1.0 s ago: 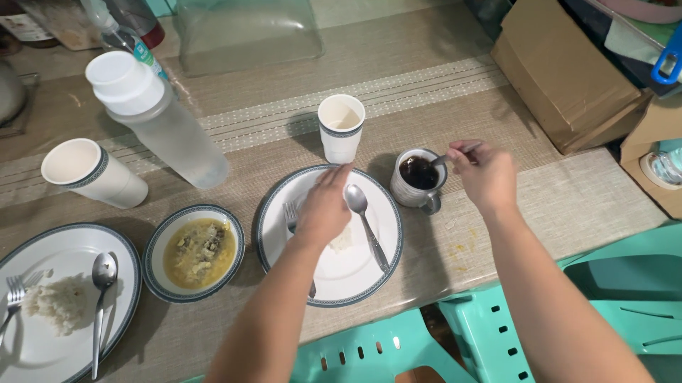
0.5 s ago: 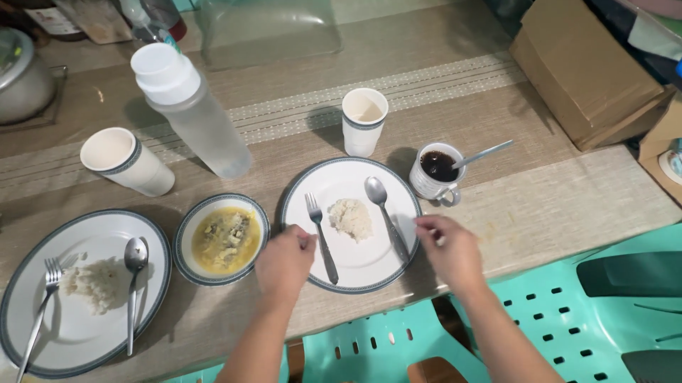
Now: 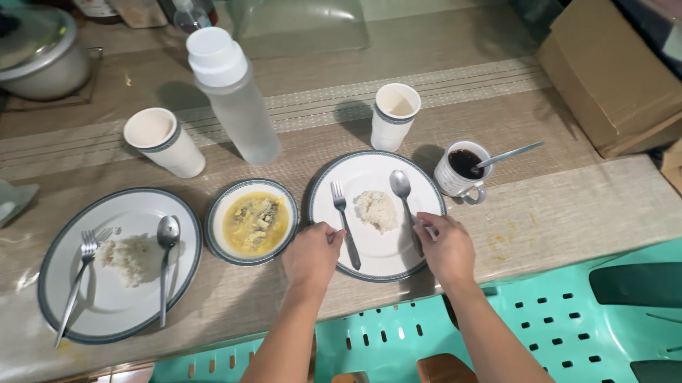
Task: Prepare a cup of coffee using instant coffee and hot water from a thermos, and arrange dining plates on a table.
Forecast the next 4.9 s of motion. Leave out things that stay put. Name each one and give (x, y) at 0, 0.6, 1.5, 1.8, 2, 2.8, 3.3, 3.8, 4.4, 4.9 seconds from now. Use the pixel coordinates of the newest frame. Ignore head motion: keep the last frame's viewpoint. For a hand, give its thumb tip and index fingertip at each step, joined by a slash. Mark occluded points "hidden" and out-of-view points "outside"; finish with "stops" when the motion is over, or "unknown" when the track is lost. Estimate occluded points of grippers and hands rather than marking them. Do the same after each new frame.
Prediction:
blue-rimmed plate with rice and cutlery: (376, 216) (377, 216) (377, 216) (377, 216) (377, 216) (377, 216) (377, 216) (377, 216) (390, 216) (382, 212)
left hand: (341, 234)/(331, 241) (219, 266)/(222, 262) (219, 259)/(222, 248) (218, 257)/(225, 249) (207, 258)/(207, 245) (50, 300)/(45, 292) (51, 295)/(44, 285) (46, 296)/(18, 282) (237, 255)/(231, 243) (260, 284)/(243, 273)
right hand: (413, 229)/(416, 218) (284, 244)/(287, 241) (286, 238)/(291, 231) (286, 236)/(290, 231) (287, 236)/(287, 236) (196, 274)/(198, 274) (193, 268)/(197, 267) (213, 275)/(217, 272) (438, 262)/(451, 254) (432, 253)/(437, 242)

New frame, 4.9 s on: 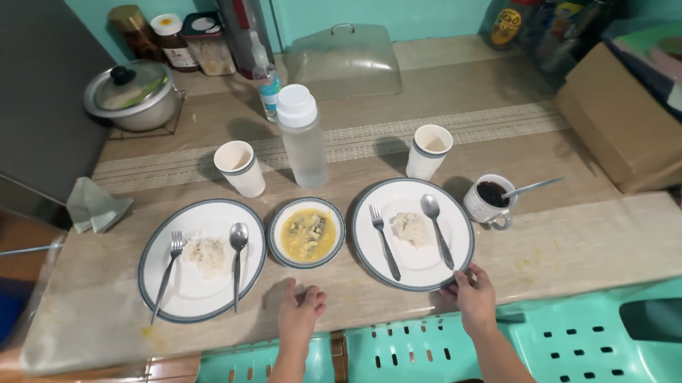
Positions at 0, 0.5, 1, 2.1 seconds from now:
white cup with blue band: (428, 152) (428, 152) (428, 149) (434, 172)
left hand: (310, 289)/(293, 280) (340, 255)/(330, 237) (345, 225)/(322, 197) (264, 343)/(231, 299)
right hand: (459, 271)/(463, 263) (429, 184)/(457, 143) (422, 163)/(446, 122) (375, 328)/(396, 281)

